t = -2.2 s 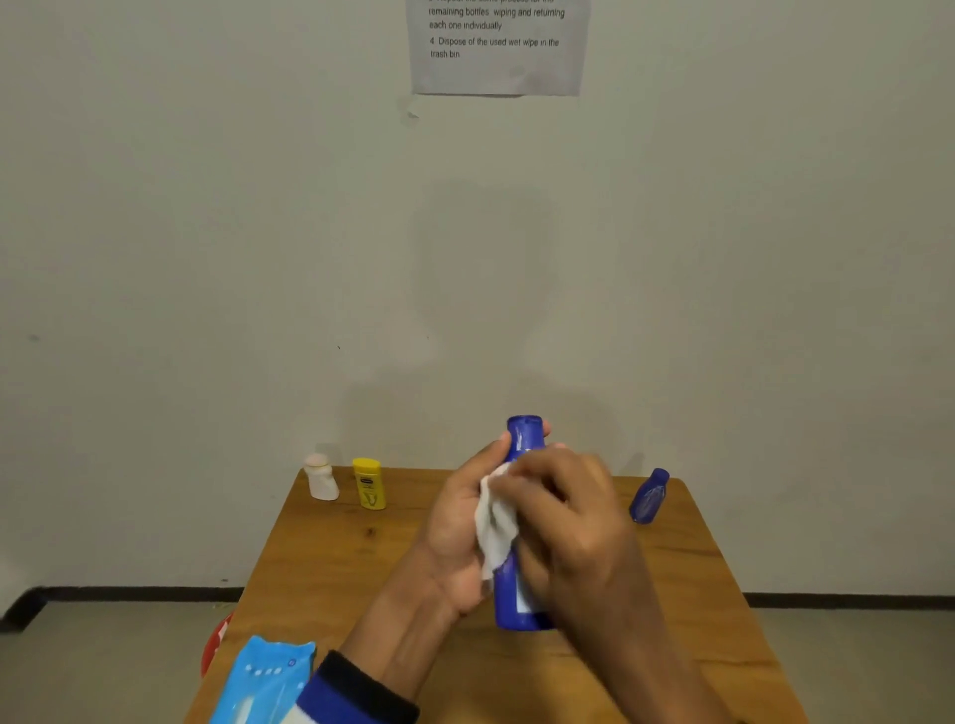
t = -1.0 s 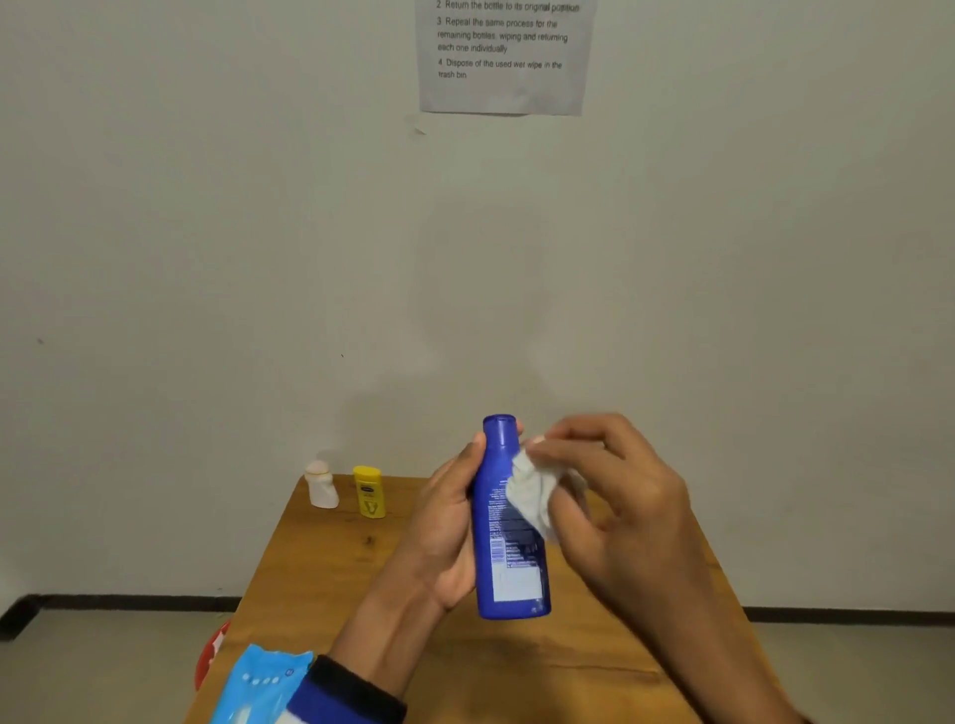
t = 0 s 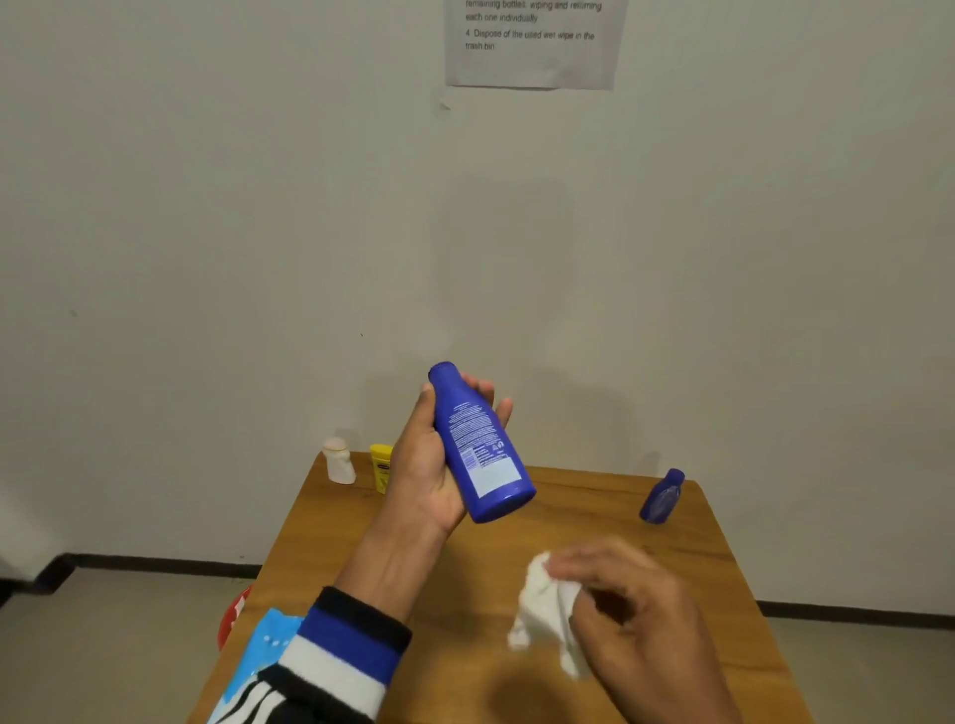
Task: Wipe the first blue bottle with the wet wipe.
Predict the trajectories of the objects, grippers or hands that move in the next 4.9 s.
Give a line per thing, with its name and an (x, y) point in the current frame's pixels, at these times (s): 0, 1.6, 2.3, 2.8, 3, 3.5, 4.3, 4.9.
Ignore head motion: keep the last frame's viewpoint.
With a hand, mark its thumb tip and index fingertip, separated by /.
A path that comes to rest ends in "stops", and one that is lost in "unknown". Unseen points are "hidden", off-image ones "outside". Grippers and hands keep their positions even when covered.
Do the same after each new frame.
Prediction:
blue Nivea lotion bottle: (479, 445) (469, 467) (498, 449) (548, 503) (557, 504) (547, 487) (547, 441) (559, 449)
white wet wipe: (546, 612) (467, 547) (547, 474) (552, 470) (553, 423) (586, 428) (618, 437) (610, 462)
left hand: (440, 379)/(472, 384) (456, 449)/(470, 434) (486, 424)/(514, 414) (557, 398)/(582, 395) (572, 403)/(599, 390) (545, 392)/(585, 374) (592, 454)/(579, 413) (609, 465)/(583, 403)
right hand: (572, 588)/(543, 575) (497, 544)/(479, 529) (551, 469)/(556, 449) (573, 451)/(552, 434) (582, 417)/(575, 397) (605, 405)/(592, 389) (639, 429)/(617, 412) (629, 440)/(608, 434)

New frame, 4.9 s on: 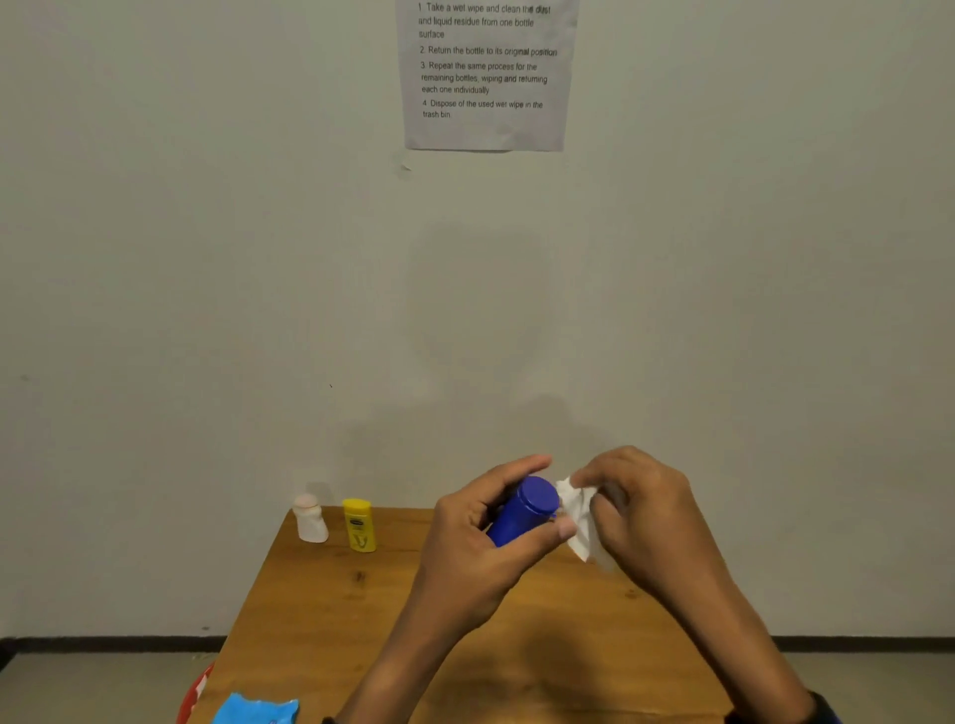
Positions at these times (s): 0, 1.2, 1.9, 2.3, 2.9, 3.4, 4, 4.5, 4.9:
blue Nivea lotion bottle: (524, 512) (492, 542) (493, 551) (486, 551) (449, 532) (420, 574) (434, 464) (443, 582) (449, 598)
white wet wipe: (579, 518) (530, 488) (497, 489) (491, 490) (429, 514) (434, 483) (416, 500) (431, 510) (450, 543)
left hand: (574, 527)/(546, 462) (479, 442)/(491, 443) (471, 439)/(508, 459) (468, 440)/(503, 458) (428, 435)/(475, 458) (464, 509)/(455, 483) (437, 466)/(464, 480) (406, 461)/(464, 477) (423, 486)/(461, 515)
right hand: (597, 494)/(575, 489) (538, 452)/(536, 452) (513, 488)/(494, 466) (509, 494)/(496, 494) (444, 510)/(446, 524) (454, 477)/(426, 473) (437, 545)/(431, 522) (453, 523)/(438, 500) (471, 554)/(457, 544)

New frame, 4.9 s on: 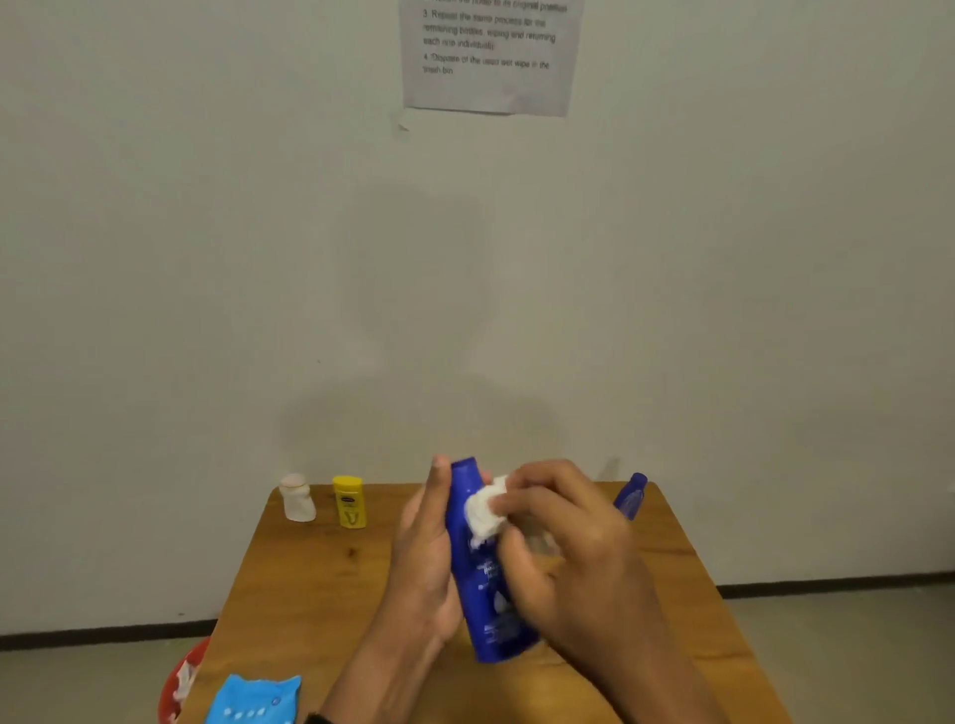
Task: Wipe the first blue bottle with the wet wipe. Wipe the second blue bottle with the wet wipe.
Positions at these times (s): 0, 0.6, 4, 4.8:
blue Nivea lotion bottle: (483, 564) (474, 563) (559, 501) (559, 501)
blue bottle with plain front: (630, 499) (630, 499) (640, 499) (685, 555)
white wet wipe: (486, 511) (500, 550) (741, 618) (667, 475)
left hand: (448, 457)/(484, 485) (436, 464)/(471, 484) (643, 495)/(647, 482) (636, 452)/(667, 469)
right hand: (508, 521)/(495, 512) (494, 556)/(501, 545) (739, 620)/(737, 628) (682, 471)/(666, 462)

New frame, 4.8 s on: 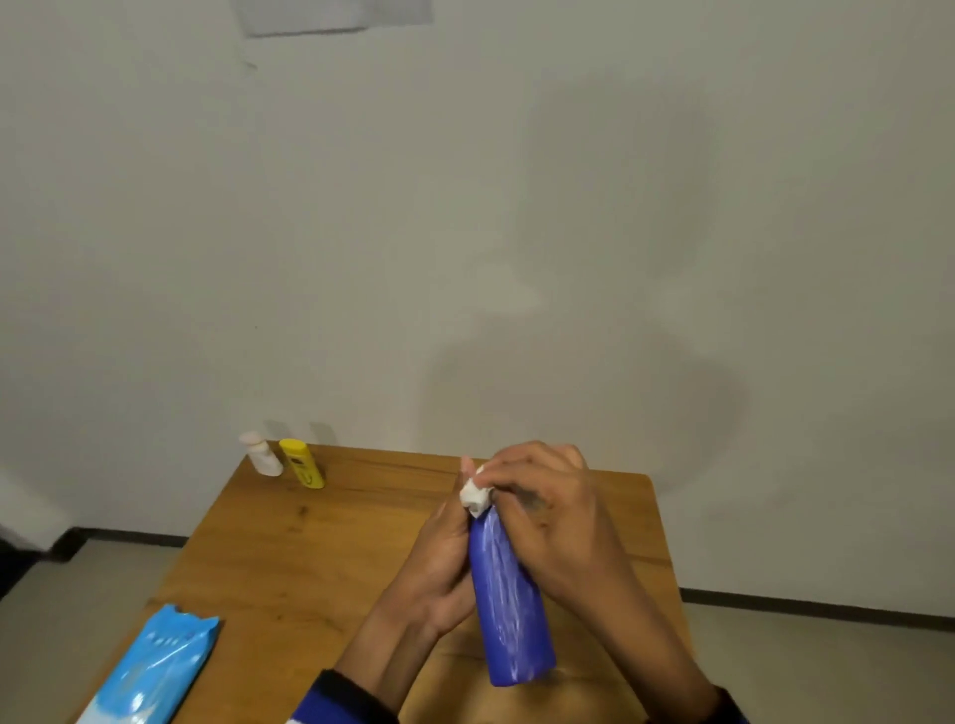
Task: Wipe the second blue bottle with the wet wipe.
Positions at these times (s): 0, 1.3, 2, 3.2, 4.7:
blue bottle with plain front: (507, 590) (241, 523) (267, 531) (217, 601) (199, 529)
white wet wipe: (477, 494) (167, 628) (229, 516) (247, 478) (183, 490)
left hand: (475, 457)/(524, 481) (218, 407)/(271, 430) (244, 402)/(293, 425) (212, 442)/(288, 432) (195, 381)/(254, 426)
right hand: (505, 490)/(477, 478) (139, 651)/(154, 629) (251, 525)/(223, 506) (220, 490)/(247, 480) (212, 508)/(188, 466)

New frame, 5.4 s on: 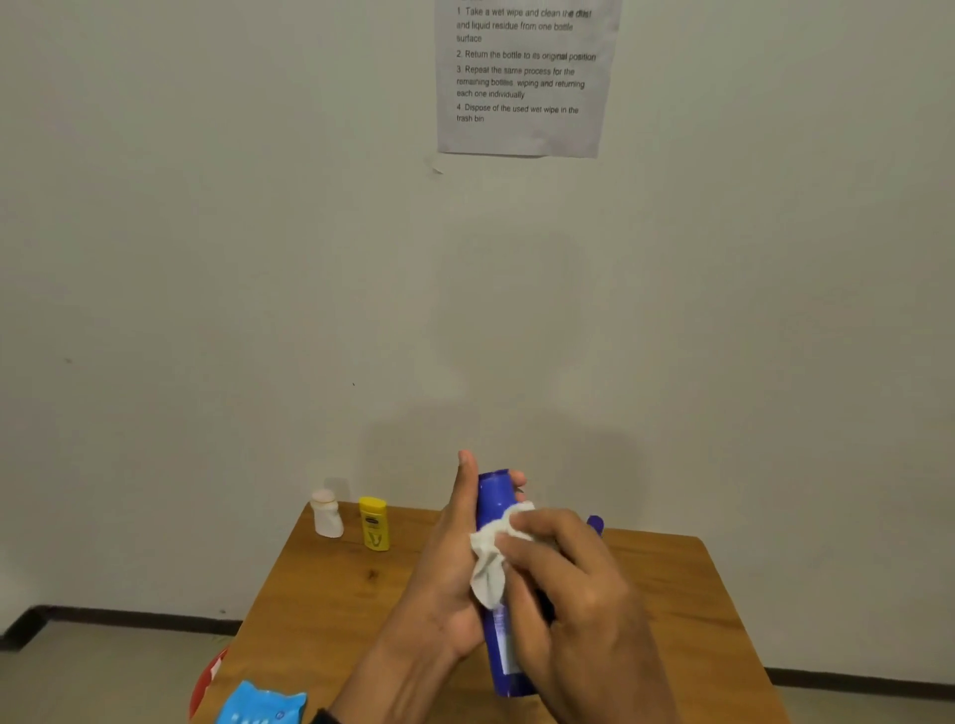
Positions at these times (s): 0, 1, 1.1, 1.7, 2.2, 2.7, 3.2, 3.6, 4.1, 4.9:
blue bottle with plain front: (503, 590) (511, 587) (485, 565) (442, 509) (453, 509) (460, 527) (461, 510) (468, 527) (457, 518) (507, 608)
white wet wipe: (498, 551) (518, 490) (494, 539) (485, 578) (486, 546) (520, 572) (486, 636) (484, 610) (488, 557) (511, 542)
left hand: (480, 451)/(535, 491) (496, 455)/(546, 490) (464, 443)/(501, 475) (388, 415)/(425, 448) (409, 403)/(454, 431) (422, 393)/(477, 423) (379, 439)/(426, 456) (417, 451)/(449, 484) (408, 450)/(443, 480) (521, 490)/(538, 487)
right hand: (504, 567)/(499, 541) (517, 499)/(513, 480) (494, 560)/(498, 541) (462, 591)/(480, 581) (499, 542)/(491, 528) (503, 572)/(514, 536) (505, 653)/(489, 652) (476, 614)/(483, 594) (502, 570)/(498, 550) (519, 536)/(506, 516)

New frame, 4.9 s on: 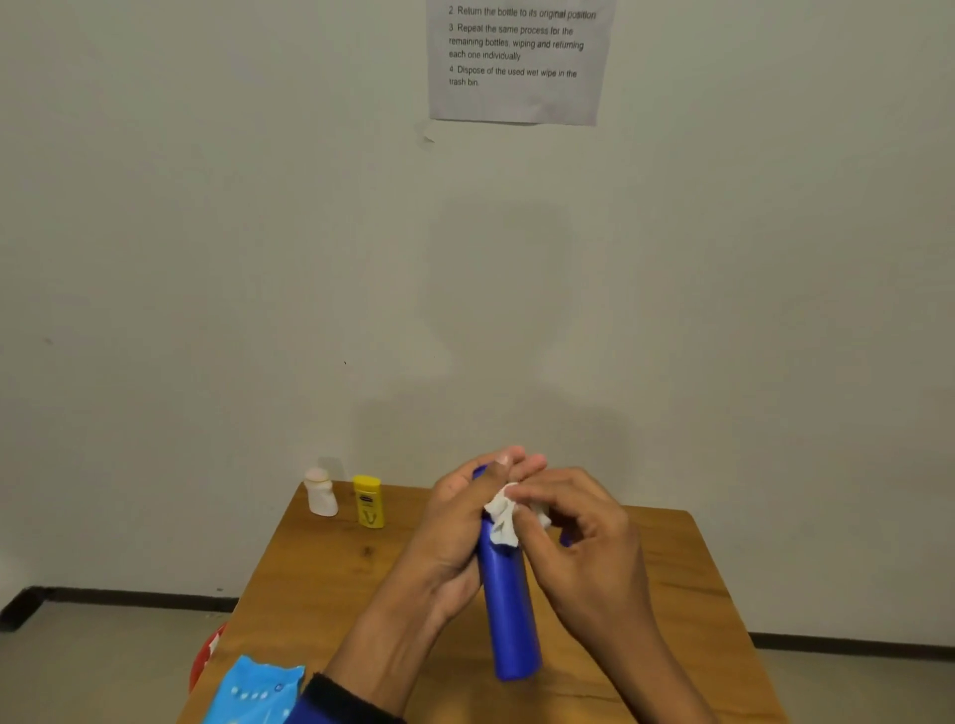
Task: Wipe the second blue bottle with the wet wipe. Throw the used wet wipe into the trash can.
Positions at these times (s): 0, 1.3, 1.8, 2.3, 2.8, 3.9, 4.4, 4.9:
blue bottle with plain front: (504, 579) (531, 538) (642, 528) (668, 522) (660, 526) stops
white wet wipe: (507, 515) (593, 646) (711, 698) (840, 676) (833, 649) (835, 640) (694, 647) outside
left hand: (517, 464)/(534, 461) (524, 488)/(519, 455) (651, 515)/(648, 484) (667, 512)/(675, 497) (659, 516)/(665, 502) (852, 621)/(828, 630) (672, 643)/(664, 651) outside
right hand: (516, 509)/(503, 490) (599, 618)/(585, 609) (710, 672)/(703, 669) (832, 658)/(829, 654) (830, 639)/(832, 637) (829, 618)/(835, 632) (743, 601)/(723, 608) outside

